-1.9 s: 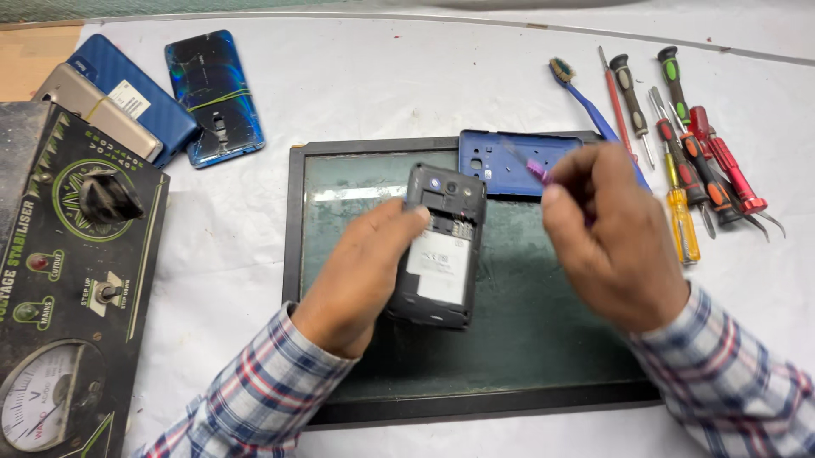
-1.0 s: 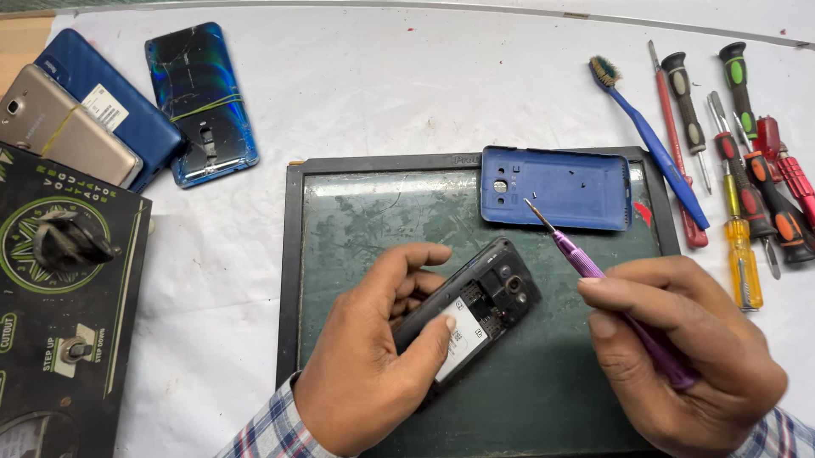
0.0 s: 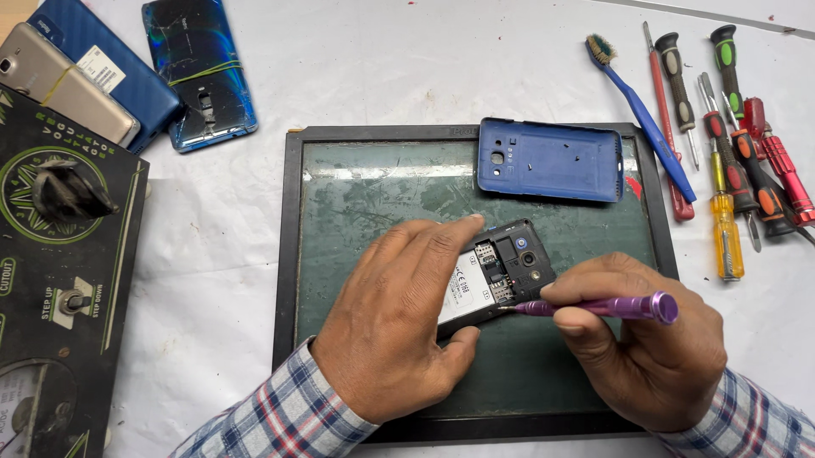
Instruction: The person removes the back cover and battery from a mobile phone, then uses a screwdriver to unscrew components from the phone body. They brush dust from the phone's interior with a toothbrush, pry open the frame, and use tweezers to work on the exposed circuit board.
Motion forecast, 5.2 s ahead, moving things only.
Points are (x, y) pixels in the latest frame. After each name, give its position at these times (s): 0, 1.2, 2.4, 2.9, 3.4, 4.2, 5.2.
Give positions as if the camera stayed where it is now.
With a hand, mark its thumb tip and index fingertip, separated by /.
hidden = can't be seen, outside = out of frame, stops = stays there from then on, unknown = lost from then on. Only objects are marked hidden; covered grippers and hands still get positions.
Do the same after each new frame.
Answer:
purple screwdriver: (586, 308) (575, 310) (548, 315) (546, 303) (543, 314) (741, 210) (648, 189)
left hand: (469, 334)/(474, 217) (472, 332)/(470, 215) (513, 322)/(515, 303) (523, 323)/(530, 280) (522, 325)/(512, 288) (481, 309)/(469, 226) (468, 315)/(453, 221)
right hand: (560, 314)/(567, 285) (544, 311)/(555, 285) (541, 327)/(551, 270) (543, 305)/(525, 280) (536, 311)/(537, 280) (723, 158)/(746, 131) (629, 171)/(647, 154)

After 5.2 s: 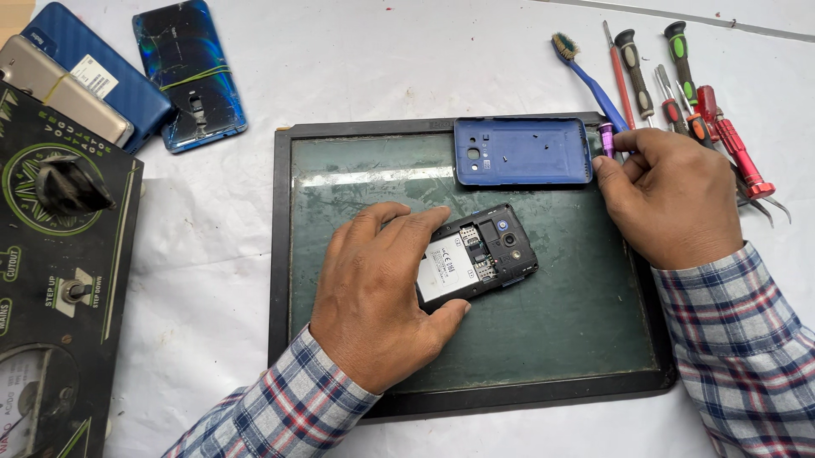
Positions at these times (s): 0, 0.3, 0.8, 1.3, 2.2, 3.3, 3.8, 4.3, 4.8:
black phone with open back: (461, 257) (462, 260) (477, 247) (501, 249) (450, 251) (426, 286) (425, 284) (424, 284) (414, 277)
purple screwdriver: (614, 172) (602, 149) stops
blue toothbrush: (602, 99) (602, 99) (602, 99) (602, 99) (602, 99) (624, 89) (519, 230) (520, 238) (598, 165)
left hand: (457, 306)/(439, 215) (463, 300)/(447, 217) (474, 303)/(430, 207) (479, 304)/(446, 189) (460, 303)/(431, 190) (390, 211)/(465, 208) (410, 218)/(464, 198) (417, 220)/(463, 201) (401, 216)/(454, 194)
right hand: (604, 163)/(620, 147) (628, 142)/(642, 121) (562, 209)/(538, 190) (569, 212)/(537, 229) (540, 241)/(516, 276) (657, 137)/(656, 117) (551, 234)/(547, 201) (544, 246)/(544, 215) (608, 186)/(610, 165)

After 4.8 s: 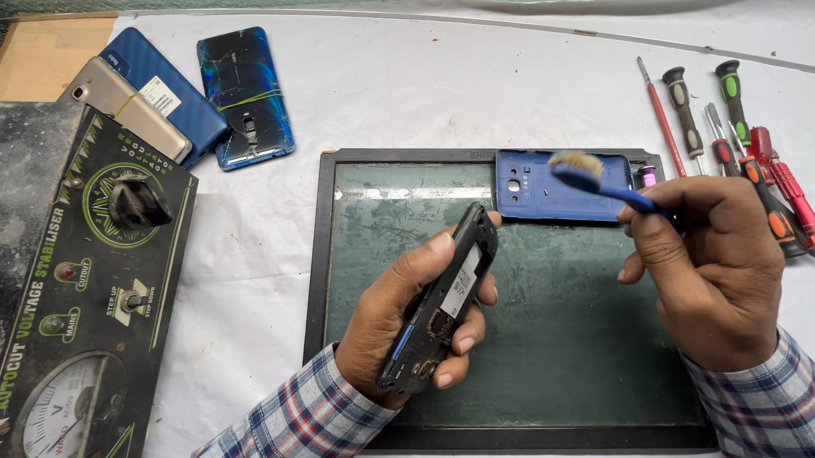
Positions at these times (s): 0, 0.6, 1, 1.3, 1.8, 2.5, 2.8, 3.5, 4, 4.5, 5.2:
black phone with open back: (442, 300) (473, 329) (476, 331) (481, 338) (499, 315) (479, 324) (484, 339) (502, 336) (512, 339) (488, 342) (477, 342)
blue toothbrush: (643, 204) (589, 244) (596, 252) (600, 258) (605, 270) (607, 261) (593, 282) (592, 284) (598, 293) (594, 291) (572, 315)
left hand: (434, 240)/(486, 219) (457, 261)/(516, 245) (468, 271)/(522, 250) (480, 286)/(531, 252) (489, 317)/(536, 267) (460, 344)/(518, 265) (475, 353)/(529, 280) (485, 341)/(531, 295) (500, 345)/(524, 300) (477, 314)/(515, 300) (460, 281)/(503, 289)
right hand: (649, 221)/(651, 199) (596, 242)/(582, 236) (601, 245)/(583, 246) (609, 246)/(589, 256) (612, 253)/(598, 271) (615, 239)/(605, 265) (600, 269)/(585, 284) (601, 274)/(585, 272) (594, 297)/(590, 284) (582, 295)/(592, 276) (552, 325)/(574, 295)

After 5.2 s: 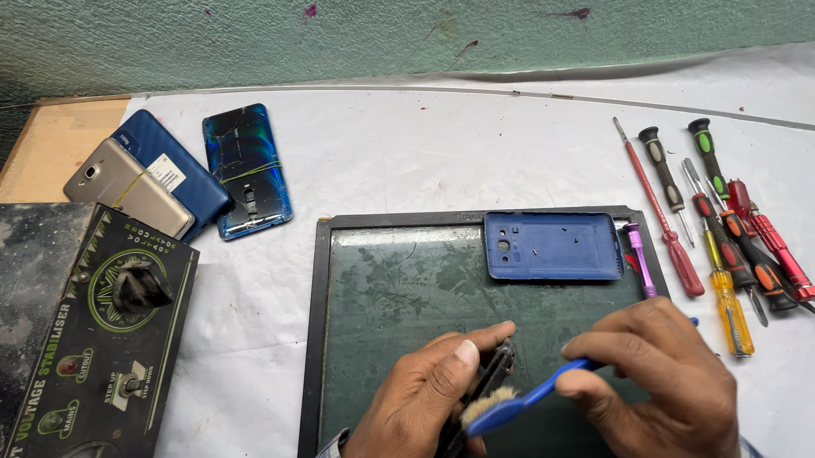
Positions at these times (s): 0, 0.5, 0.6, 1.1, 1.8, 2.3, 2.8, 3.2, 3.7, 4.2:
black phone with open back: (479, 397) (469, 405) (469, 402) (472, 404) (497, 396) (508, 407) (503, 420) (503, 411) (475, 402) (445, 392)
blue toothbrush: (573, 368) (584, 348) (570, 364) (580, 351) (589, 323) (592, 367) (598, 340) (590, 377) (592, 328) (583, 333)
left hand: (459, 334)/(503, 337) (468, 347)/(496, 335) (472, 342)/(496, 328) (468, 347)/(495, 331) (499, 449)/(514, 324) (489, 456)/(518, 343) (466, 442)/(512, 347) outside/(515, 347) (495, 456)/(515, 339) (497, 394)/(503, 350)
right hand: (554, 378)/(574, 345) (566, 353)/(586, 330) (550, 374)/(574, 344) (564, 356)/(584, 339) (587, 311)/(589, 327) (587, 370)/(581, 358) (595, 338)/(594, 329) (584, 386)/(585, 360) (586, 331)/(588, 320) (583, 341)/(577, 330)

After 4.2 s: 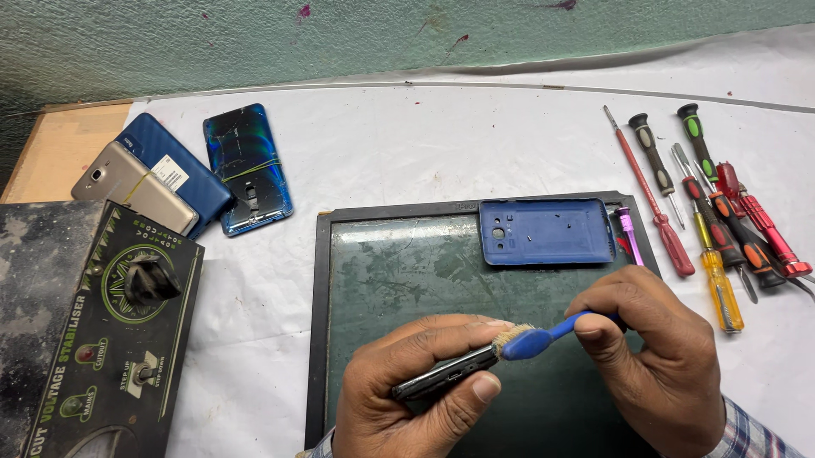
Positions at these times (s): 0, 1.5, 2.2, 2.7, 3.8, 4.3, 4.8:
black phone with open back: (446, 377) (432, 396) (462, 424) (454, 417) (429, 390) (436, 402) (430, 396)
blue toothbrush: (581, 318) (547, 338) (551, 323) (567, 330) (540, 358) (548, 338) (539, 362)
left hand: (496, 376)/(501, 336) (423, 315)/(423, 299) (472, 360)/(477, 347) (464, 360)/(464, 347) (418, 299)/(426, 296) (433, 312)/(439, 310) (424, 307)/(431, 304)
right hand: (580, 326)/(574, 316) (542, 348)/(545, 331) (550, 328)/(559, 316) (564, 327)/(560, 339) (534, 374)/(536, 352) (547, 348)/(551, 335) (535, 374)/(538, 358)

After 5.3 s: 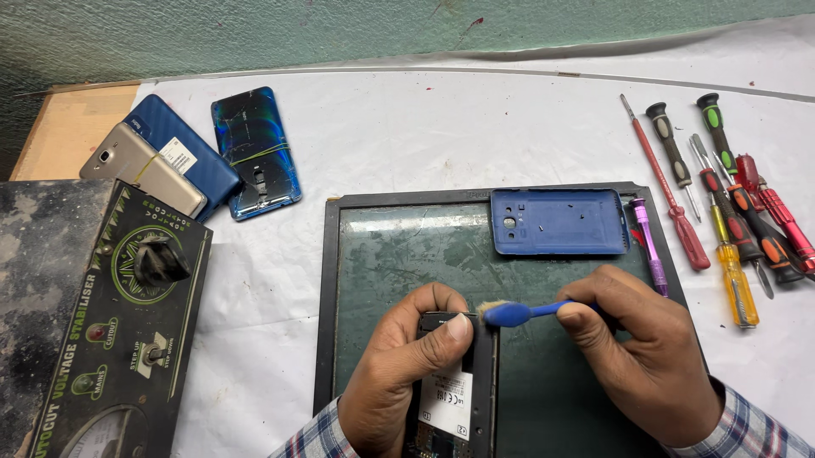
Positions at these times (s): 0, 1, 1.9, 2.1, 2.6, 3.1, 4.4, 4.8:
black phone with open back: (455, 402) (420, 358) (421, 338) (430, 307) (431, 291) (439, 310) stops
blue toothbrush: (567, 307) (538, 362) (536, 358) (562, 322) (595, 278) (596, 290) (577, 315) (581, 310)
left hand: (457, 315)/(462, 321) (395, 262)/(415, 268) (368, 250)/(400, 267) (376, 250)/(401, 256) (386, 259)/(384, 240) (391, 267)/(396, 250) (394, 266)/(406, 252) (395, 269)/(408, 260)
right hand: (560, 312)/(563, 308) (532, 376)/(537, 360) (528, 374)/(540, 347) (554, 330)/(564, 318) (601, 280)/(588, 292) (598, 292)/(584, 300) (574, 321)/(574, 321) (576, 316)/(576, 316)

